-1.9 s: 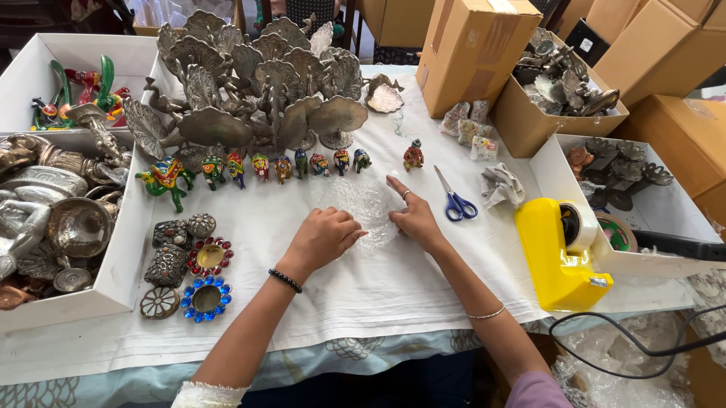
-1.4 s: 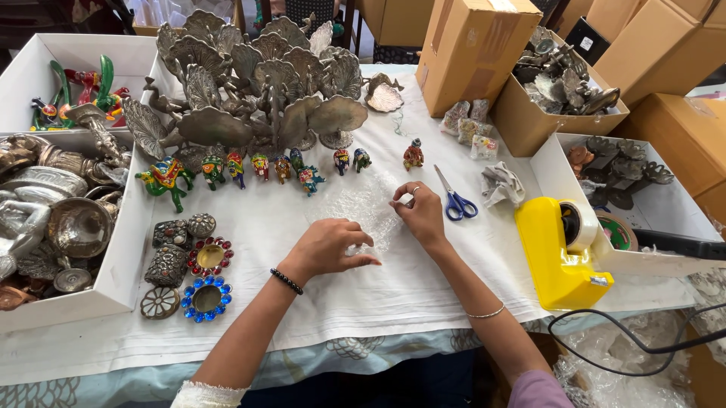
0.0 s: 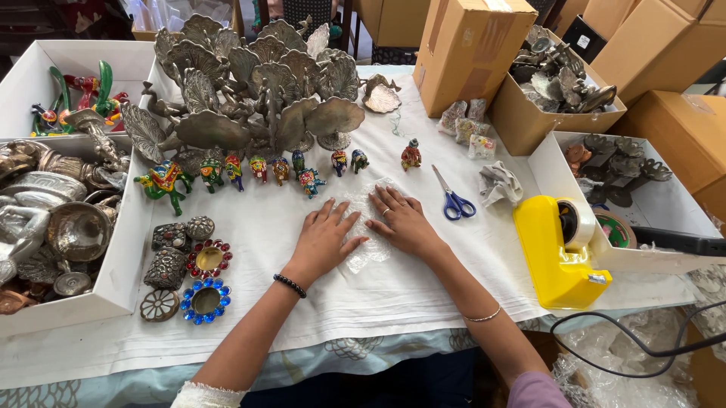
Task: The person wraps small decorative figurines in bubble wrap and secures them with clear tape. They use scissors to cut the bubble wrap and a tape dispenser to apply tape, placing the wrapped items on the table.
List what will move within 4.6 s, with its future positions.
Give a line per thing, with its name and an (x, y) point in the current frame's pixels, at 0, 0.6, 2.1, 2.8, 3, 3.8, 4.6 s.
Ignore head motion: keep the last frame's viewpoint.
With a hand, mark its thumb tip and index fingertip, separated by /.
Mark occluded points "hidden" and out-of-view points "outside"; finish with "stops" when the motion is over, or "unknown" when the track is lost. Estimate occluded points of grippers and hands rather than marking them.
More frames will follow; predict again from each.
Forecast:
clear bubble wrap sheet: (365, 224) (366, 228) (373, 219) (362, 238) (360, 249) (359, 225) (360, 214)
small teal and red elephant figurine: (309, 181) (309, 181) (309, 181) (309, 181) (303, 180) (314, 162) (321, 161)
left hand: (361, 239)/(357, 214) (366, 244)/(356, 208) (369, 238)/(359, 207) (372, 240)/(361, 209) (369, 241)/(356, 217) (374, 241)/(352, 238) (370, 245)/(366, 211)
right hand: (369, 223)/(372, 194) (370, 223)/(376, 192) (421, 317)/(414, 310) (340, 182)/(333, 171) (297, 197)/(315, 172) (316, 151)/(328, 164) (410, 149)/(409, 131)

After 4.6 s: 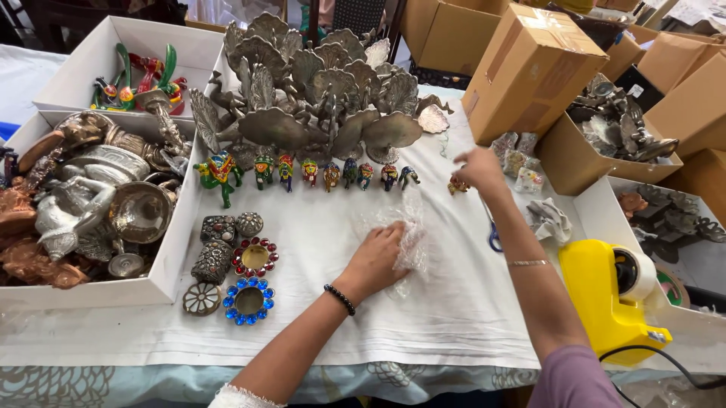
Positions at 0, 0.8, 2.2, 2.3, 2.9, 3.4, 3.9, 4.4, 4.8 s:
clear bubble wrap sheet: (403, 236) (391, 252) (417, 253) (418, 253) (422, 251) (412, 240) (412, 239) (418, 234) (417, 233)
red and yellow painted figurine: (458, 182) (423, 194) (422, 233) (423, 232) (430, 239) (428, 246) (420, 241) (433, 240) (432, 239)
left hand: (410, 269)/(410, 233) (433, 261)/(420, 235) (404, 282)/(400, 252) (400, 287)/(399, 263) (402, 264)/(403, 260) (410, 233)/(406, 226) (407, 228)/(406, 222) (409, 251)/(415, 232) (408, 253)/(410, 232)
right hand: (457, 176)/(458, 158) (446, 205)/(420, 216) (421, 249)/(431, 238) (419, 250)/(430, 236) (424, 252)/(419, 232) (426, 239)/(413, 233) (420, 238)/(417, 228) (428, 224)/(423, 224) (418, 203)/(428, 191)

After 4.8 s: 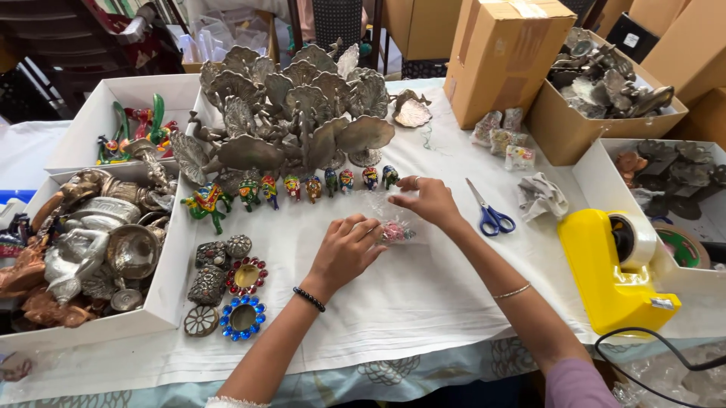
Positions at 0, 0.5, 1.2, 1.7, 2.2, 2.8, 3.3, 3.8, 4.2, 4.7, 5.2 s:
clear bubble wrap sheet: (392, 228) (383, 230) (377, 227) (385, 233) stops
strip of clear tape: hidden hidden hidden hidden hidden (636, 270) (648, 275) (648, 294) (652, 299) stops
right hand: (392, 199)/(400, 186) (389, 227)/(384, 223) (388, 244)/(390, 244) (579, 215)/(583, 209) (651, 273)/(663, 288) (643, 285)/(651, 281) (647, 288)/(676, 278) (674, 311)/(704, 312) (665, 311)/(690, 317) (666, 311)/(692, 320) (651, 316)/(678, 320)

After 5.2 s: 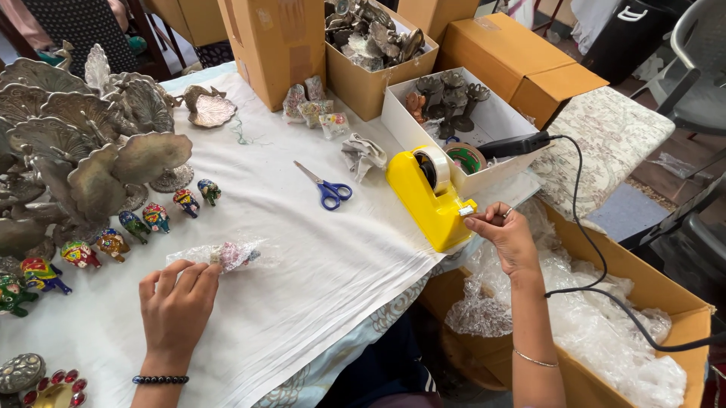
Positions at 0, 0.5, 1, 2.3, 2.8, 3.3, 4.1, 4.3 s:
clear bubble wrap sheet: (223, 255) (222, 247) (220, 255) (226, 245) (232, 245) stops
red and yellow painted figurine: (236, 255) (231, 244) (231, 250) (236, 243) (242, 243) (240, 240) (249, 240) (248, 240)
strip of clear tape: (467, 212) (410, 227) (230, 253) (233, 249) (235, 249) hidden hidden hidden
left hand: (211, 273)/(213, 267) (208, 266)/(208, 260) (214, 277)/(210, 254) (219, 276)/(221, 252) (222, 275)/(228, 252) (219, 279)/(229, 249) (226, 285)/(231, 252) (221, 289)/(235, 257)
right hand: (472, 223)/(488, 217) (421, 227)/(426, 216) (271, 288)/(246, 243) (257, 291)/(243, 240) (254, 254)/(256, 220) (255, 257)/(221, 217) (256, 250)/(256, 231) (255, 250)/(256, 233)

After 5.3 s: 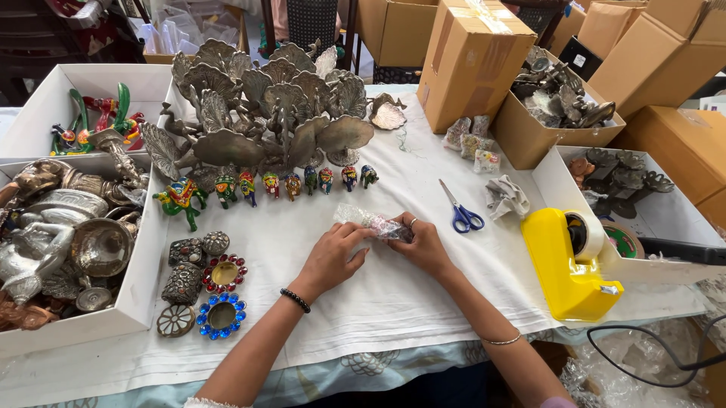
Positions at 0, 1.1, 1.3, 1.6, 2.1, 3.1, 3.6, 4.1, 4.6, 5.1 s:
clear bubble wrap sheet: (370, 223) (362, 229) (362, 231) (360, 228) (364, 227) (363, 234) (361, 239) (359, 234) stops
red and yellow painted figurine: (383, 229) (367, 237) (366, 238) (366, 237) (367, 232) (367, 240) (363, 245) stops
left hand: (365, 253)/(372, 234) (356, 245)/(360, 224) (356, 248)/(360, 223) (359, 249)/(360, 238) (357, 236)/(353, 228) (358, 241)/(356, 231) (358, 247)/(362, 231) (363, 245)/(363, 236) (361, 239)/(357, 234) (363, 243)/(367, 236)
right hand: (385, 241)/(391, 227) (385, 243)/(380, 228) (383, 247)/(376, 230) (383, 247)/(374, 231) (382, 242)/(380, 220) (381, 244)/(377, 236) (378, 246)/(376, 239) stops

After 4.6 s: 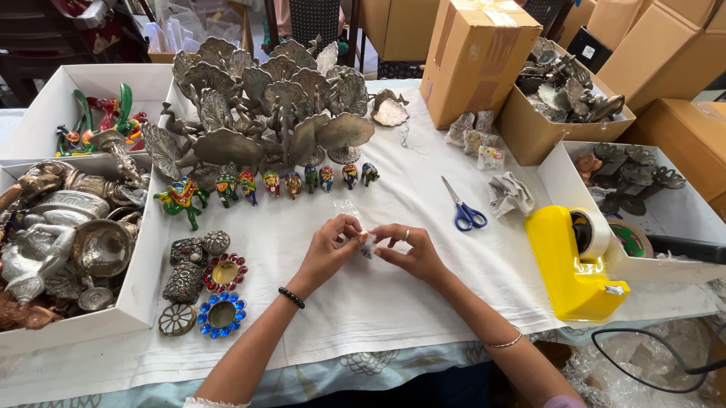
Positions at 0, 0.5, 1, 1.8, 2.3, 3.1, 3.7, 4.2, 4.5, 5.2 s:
strip of clear tape: hidden hidden hidden hidden (598, 259) (606, 264) (610, 284) (608, 287) (610, 289) (627, 308)
left hand: (363, 237)/(359, 232) (364, 241)/(369, 234) (368, 254)/(368, 238) stops
right hand: (377, 252)/(373, 233) (377, 247)/(374, 233) (377, 248)/(376, 240) (592, 242)/(598, 238) (601, 265)/(606, 279) (603, 275)/(627, 255) (620, 296)/(643, 290) (614, 302)/(633, 290) (610, 299)/(637, 288) (630, 309)/(660, 304)

